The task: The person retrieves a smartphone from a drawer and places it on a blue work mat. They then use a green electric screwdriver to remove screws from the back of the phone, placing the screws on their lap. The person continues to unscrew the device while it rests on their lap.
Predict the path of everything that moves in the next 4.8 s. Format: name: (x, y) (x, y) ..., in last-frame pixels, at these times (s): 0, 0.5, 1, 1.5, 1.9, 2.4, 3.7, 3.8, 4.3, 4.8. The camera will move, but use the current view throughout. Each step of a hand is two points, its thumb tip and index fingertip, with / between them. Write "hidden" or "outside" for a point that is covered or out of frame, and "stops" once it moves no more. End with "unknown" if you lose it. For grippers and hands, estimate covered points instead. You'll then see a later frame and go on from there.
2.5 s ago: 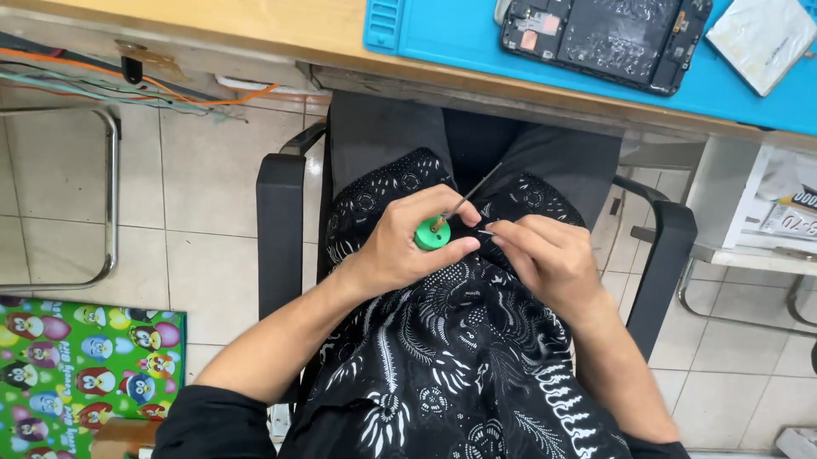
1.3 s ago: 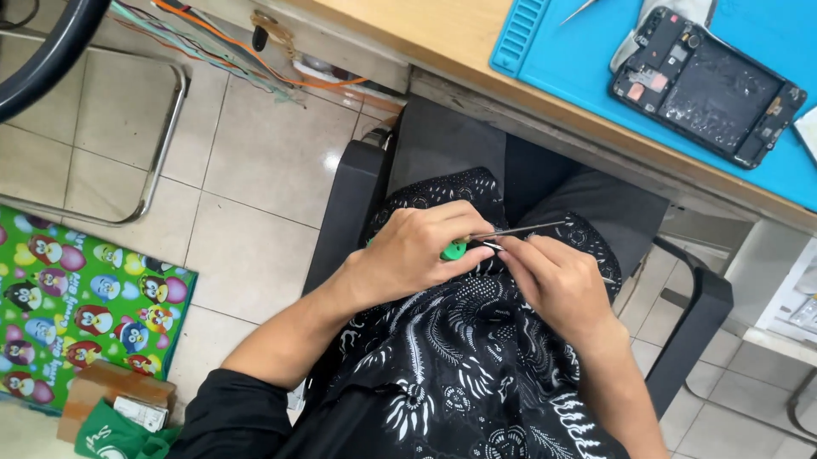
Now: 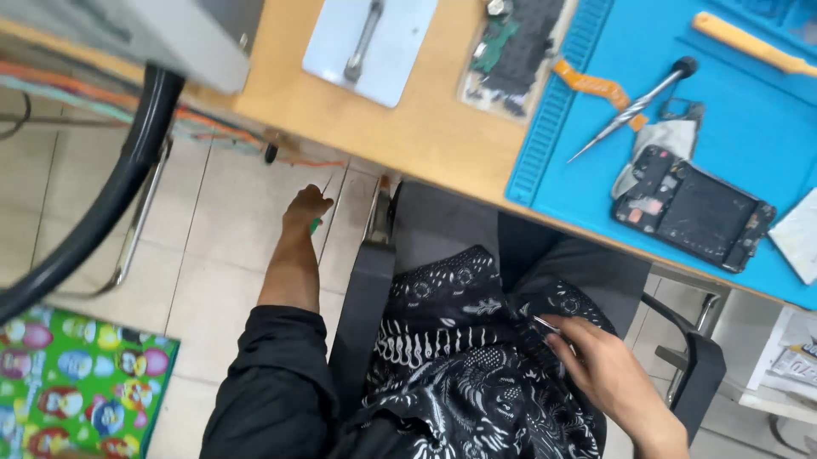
green electric screwdriver: (314, 224) (291, 261) (410, 321) (776, 366) (788, 296) (769, 287) (772, 272) (772, 268) (776, 259) (773, 261)
silver metal scalpel: (557, 331) (807, 157) outside stops
left hand: (326, 205)/(320, 203) (331, 237)/(312, 246) (429, 263)/(416, 281) outside (673, 228)/(713, 139) (679, 224)/(712, 151) (666, 226)/(704, 153) (666, 225)/(704, 153) (671, 223)/(702, 152) (678, 222)/(699, 152)
right hand: (551, 338)/(540, 320) outside/(814, 146) outside (759, 393)/(757, 323) (753, 311)/(790, 268) (738, 301)/(775, 266) (736, 287)/(781, 253) (738, 282)/(784, 250) (739, 274)/(787, 244) (737, 274)/(784, 243)

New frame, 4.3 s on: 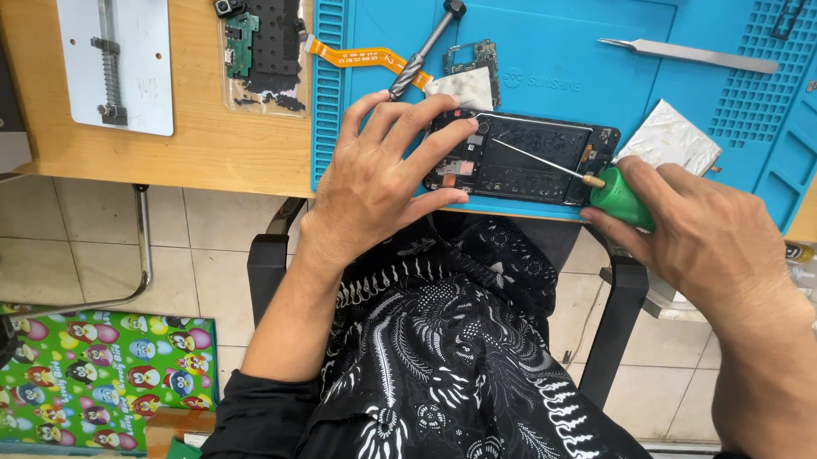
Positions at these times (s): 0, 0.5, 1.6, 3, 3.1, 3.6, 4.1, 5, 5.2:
green electric screwdriver: (623, 198) (621, 200) (623, 188) (619, 192) (620, 193) (620, 192) (612, 216) (611, 226) (611, 226)
left hand: (474, 194)/(467, 123) (475, 193)/(466, 124) (478, 199)/(463, 125) (477, 199)/(458, 134) stops
right hand: (588, 218)/(634, 179) (589, 218)/(632, 178) (589, 211)/(638, 173) (587, 209)/(633, 173) (586, 215)/(633, 177) (586, 212)/(634, 174) (582, 237)/(619, 191) (582, 248)/(617, 204) (583, 245)/(620, 204)

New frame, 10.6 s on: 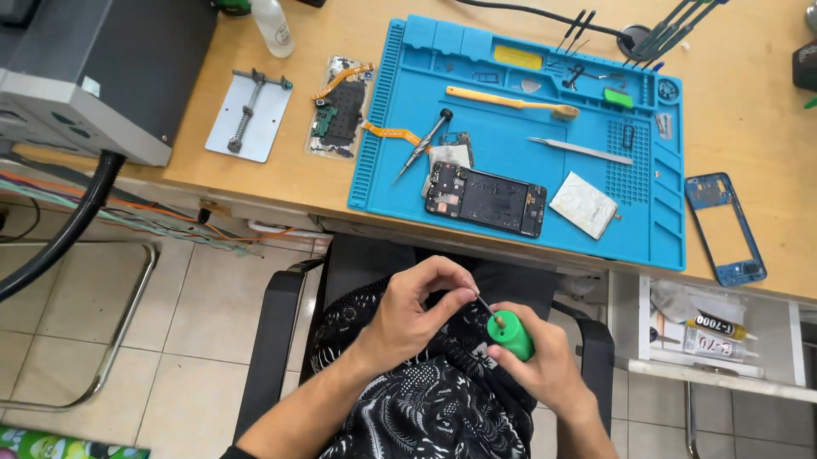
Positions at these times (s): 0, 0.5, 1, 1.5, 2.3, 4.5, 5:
green electric screwdriver: (509, 334) (475, 337) (457, 337) (466, 337) (503, 369) hidden (625, 330)
silver phone battery: (583, 205) (583, 205) (583, 205) (583, 205) (583, 205) (583, 205) (601, 204)
left hand: (473, 293)/(471, 287) (421, 341)/(418, 336) (377, 354)/(377, 353) (347, 323)/(355, 326) (356, 373)/(327, 375) unknown
right hand: (487, 347)/(494, 313) (454, 356)/(466, 314) (436, 360)/(455, 312) (443, 352)/(456, 314) (495, 399)/(486, 341) (261, 409)/(216, 374) (605, 324)/(612, 315)

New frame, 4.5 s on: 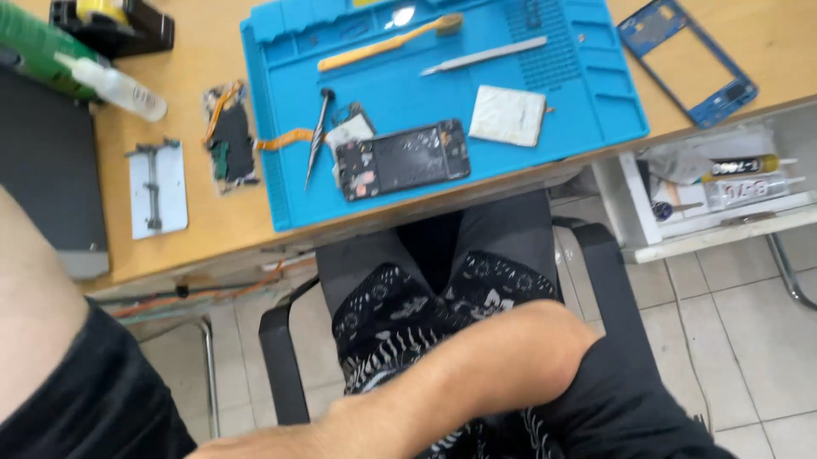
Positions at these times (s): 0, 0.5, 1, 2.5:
green electric screwdriver: hidden (564, 258) (544, 213) (547, 137)
black opened smartphone: (402, 159) (402, 159) (402, 159) (429, 123)
silver phone battery: (507, 115) (517, 124) outside (281, 33)
right hand: outside (541, 261)/(549, 246) (527, 209)/(537, 194) (526, 156)/(543, 125)

